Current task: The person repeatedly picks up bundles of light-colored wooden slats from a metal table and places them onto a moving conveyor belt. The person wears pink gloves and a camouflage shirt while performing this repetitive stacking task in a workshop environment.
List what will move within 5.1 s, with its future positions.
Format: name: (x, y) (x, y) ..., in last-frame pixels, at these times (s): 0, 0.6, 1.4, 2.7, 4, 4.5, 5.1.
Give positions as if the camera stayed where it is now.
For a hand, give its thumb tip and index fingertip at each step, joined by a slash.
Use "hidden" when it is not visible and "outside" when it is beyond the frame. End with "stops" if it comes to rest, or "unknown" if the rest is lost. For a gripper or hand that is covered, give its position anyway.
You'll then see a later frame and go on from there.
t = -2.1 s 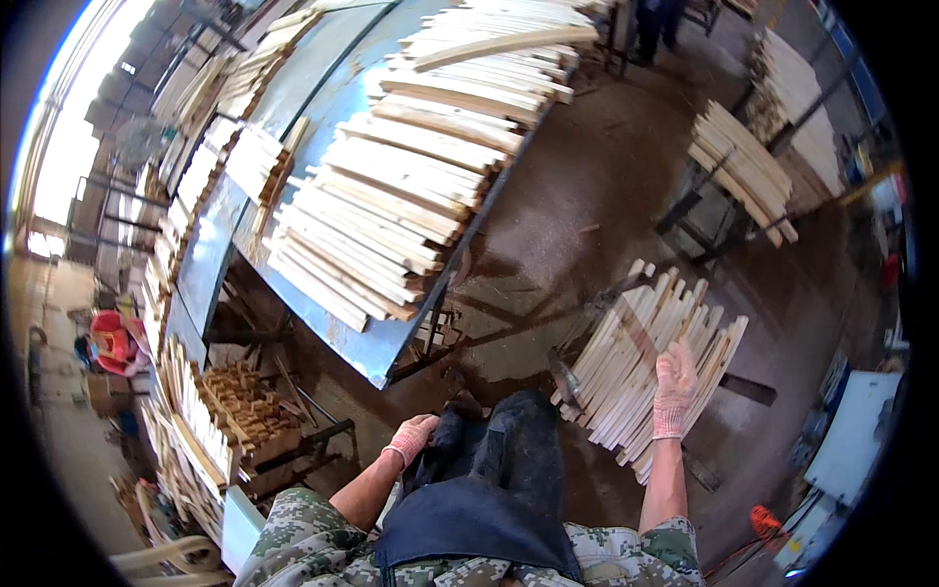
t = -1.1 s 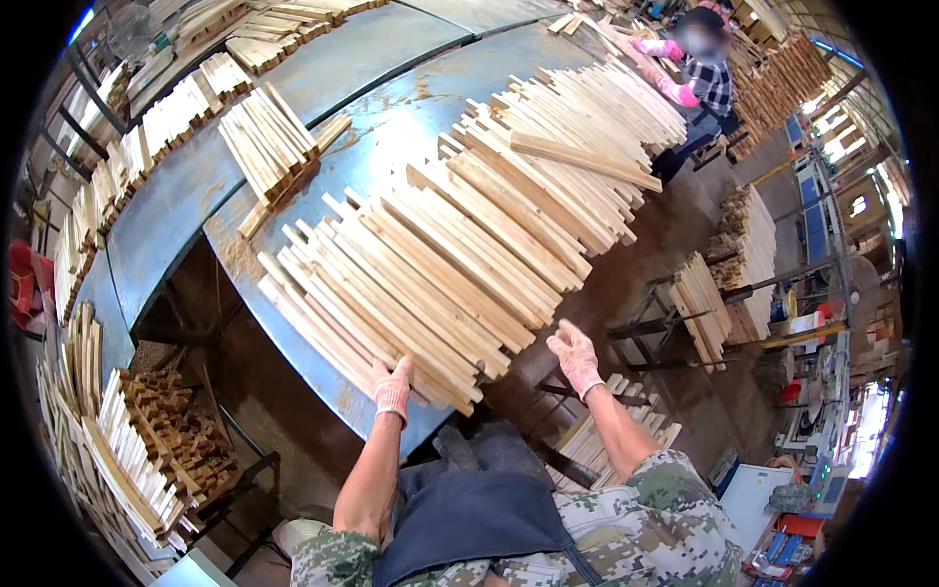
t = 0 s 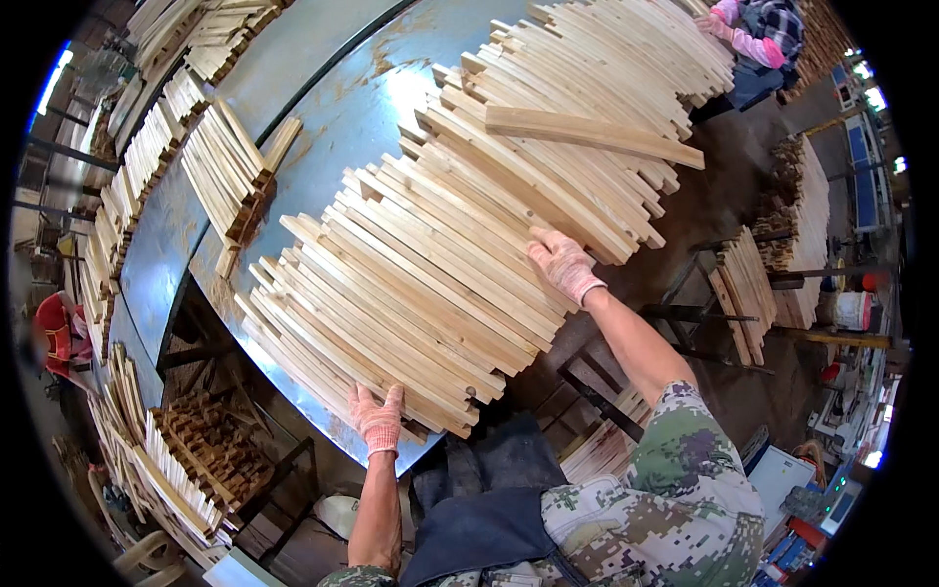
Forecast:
bundle of pale wooden slats: (411, 304) (400, 308) (372, 356) outside outside outside outside
left hand: (398, 389)/(356, 384) (386, 374)/(366, 371) (369, 428)/(351, 403) outside outside outside outside
right hand: (530, 248)/(533, 229) (504, 244)/(503, 208) (485, 304)/(475, 270) outside outside outside outside

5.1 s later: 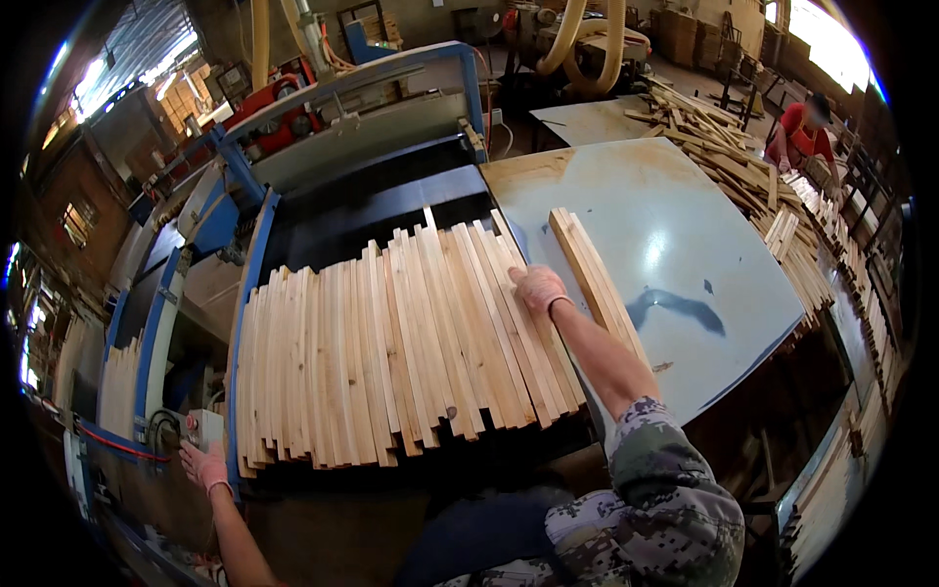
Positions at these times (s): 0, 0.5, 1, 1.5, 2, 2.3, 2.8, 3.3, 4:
bundle of pale wooden slats: (458, 330) (429, 195) stops
left hand: (212, 443)/(181, 441) (223, 440)/(185, 433) (292, 457)/(300, 442) (459, 535)/(459, 530) (468, 498)/(464, 506) (538, 471)/(527, 475) (637, 460)/(623, 463) (729, 447)/(717, 446) (795, 486)/(790, 481)
right hand: (510, 273)/(524, 283) (564, 282)/(565, 277) (554, 302)/(556, 291) (551, 391)/(549, 374) (619, 514)/(619, 513) (648, 547)/(638, 556) (658, 562)/(651, 564) (731, 562)/(723, 570) (779, 569)/(772, 586)

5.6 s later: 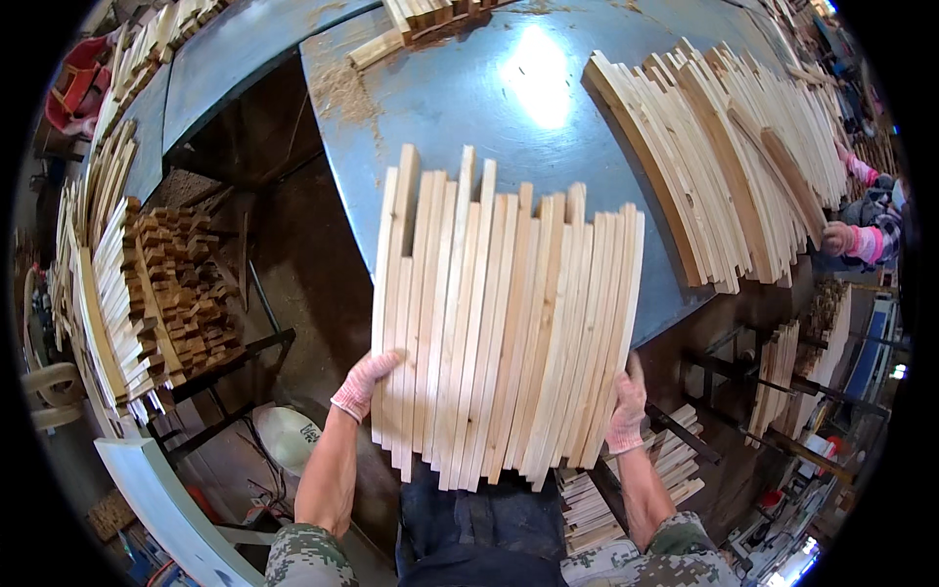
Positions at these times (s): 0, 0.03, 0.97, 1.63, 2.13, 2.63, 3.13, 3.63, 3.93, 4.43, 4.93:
bundle of pale wooden slats: (503, 326) (502, 332) (316, 410) (199, 566) (205, 563) (207, 582) (207, 586) (214, 583) (214, 582) (216, 575) (214, 571)
left hand: (398, 356)/(409, 350) (402, 365)/(412, 359) (304, 489)/(302, 440) outside outside outside outside outside outside outside outside
right hand: (617, 372)/(617, 351) (612, 381)/(610, 361) (529, 352)/(513, 310) (157, 524)/(161, 511) (161, 512)/(158, 502) (172, 542)/(167, 528) (173, 550)/(170, 525) (158, 519)/(150, 508) (155, 514)/(147, 505) (154, 509)/(147, 501) (151, 508)/(145, 498)

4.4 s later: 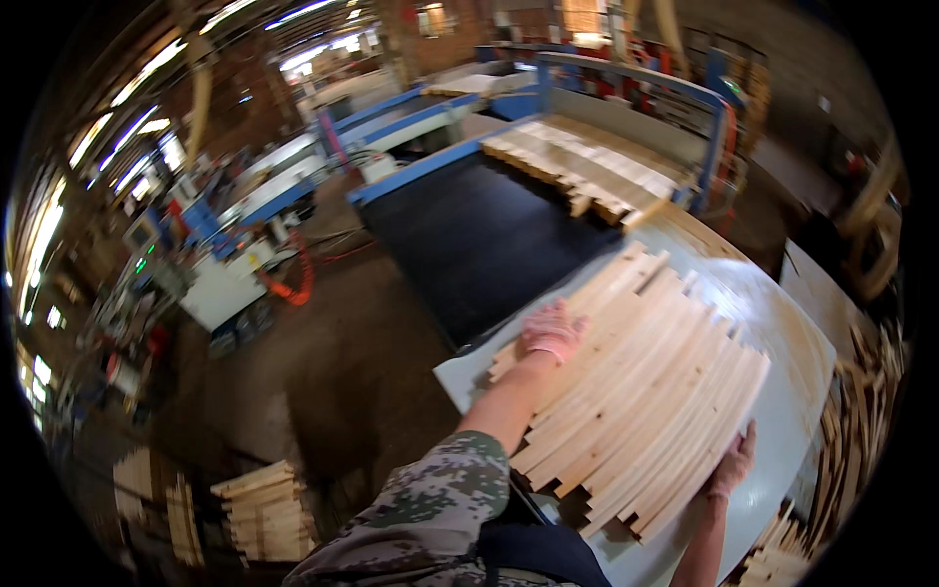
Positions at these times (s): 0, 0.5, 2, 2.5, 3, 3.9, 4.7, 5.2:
right hand: (738, 433)/(750, 421) (743, 429)/(755, 418) (743, 431)/(756, 419) (742, 432)/(755, 420) (735, 439)/(751, 424) (734, 438)/(749, 425) (737, 436)/(753, 422) (712, 457)/(712, 456)

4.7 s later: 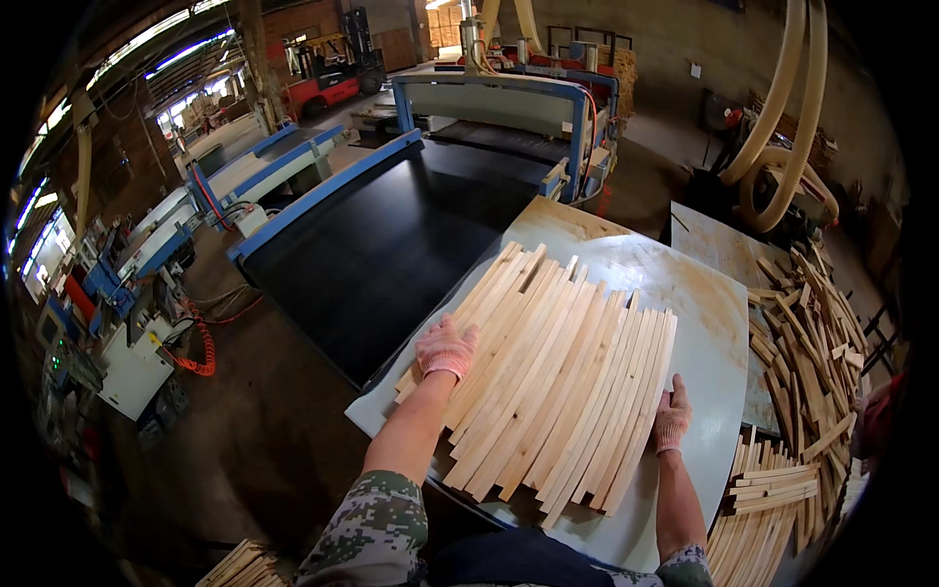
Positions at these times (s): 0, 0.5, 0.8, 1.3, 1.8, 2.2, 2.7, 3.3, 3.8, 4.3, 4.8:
bundle of pale wooden slats: (555, 384) (555, 377) (540, 373) (400, 290) (311, 223) (307, 211) (368, 245) hidden hidden hidden hidden
small bunch of wooden slats: (462, 316) (472, 310) (471, 310) (382, 256) (303, 216) (295, 199) hidden hidden hidden hidden hidden
left hand: (474, 328)/(443, 316) (474, 338)/(440, 314) (470, 344)/(447, 312) (379, 281)/(371, 260) (316, 264)/(309, 249) (285, 299)/(297, 285) (418, 414)/(439, 412) outside outside outside unknown
right hand: (667, 392)/(679, 375) (647, 418)/(648, 418) (635, 419)/(645, 422) (486, 362)/(503, 368) (375, 278)/(387, 281) (354, 260)/(361, 260) (405, 478)/(402, 469) outside outside outside unknown

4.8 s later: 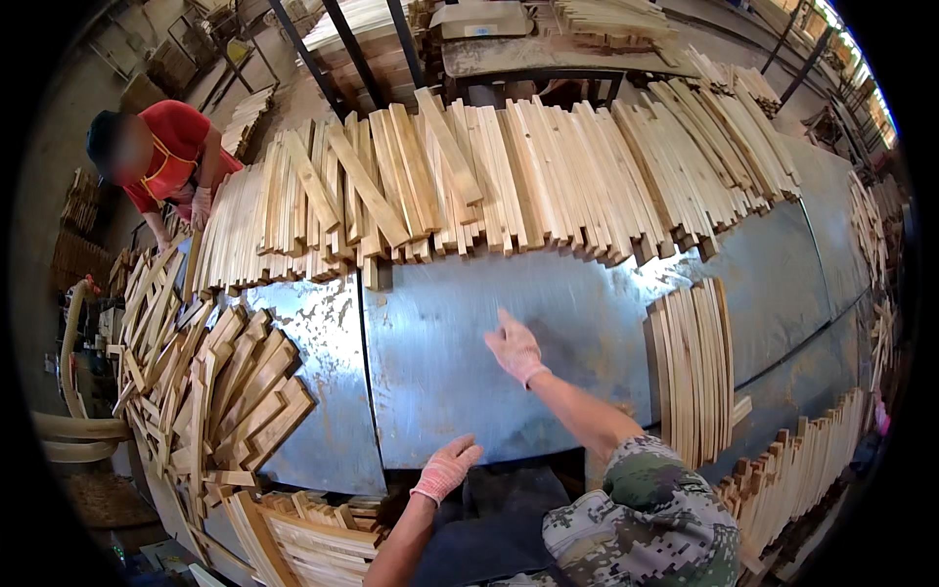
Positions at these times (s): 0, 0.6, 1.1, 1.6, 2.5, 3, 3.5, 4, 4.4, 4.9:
few long wooden slats: (448, 145) (453, 144) (492, 260) (538, 338) (663, 379) (656, 381) (652, 363) stops
wide tan wooden slat: (411, 166) (411, 166) (411, 166) (411, 166) (411, 166) (411, 166) (413, 154) (388, 155) (384, 156) (380, 159)
left hand: (479, 450)/(471, 439) (475, 369)/(470, 370) (478, 297)/(497, 310) (510, 343)/(541, 369) (545, 424)/(538, 432) (460, 335)/(445, 330) (443, 225)/(427, 196) (410, 221)/(402, 190) (393, 213)/(374, 180) (394, 213)/(367, 182)
right hand: (488, 339)/(502, 317) (459, 217)/(464, 185) (511, 386)/(520, 342) (553, 331)/(540, 331) (649, 434)/(666, 424) (649, 432)/(678, 408) (551, 322)/(561, 300) (519, 326)/(524, 308) (512, 327)/(516, 309) (508, 343)/(512, 327)

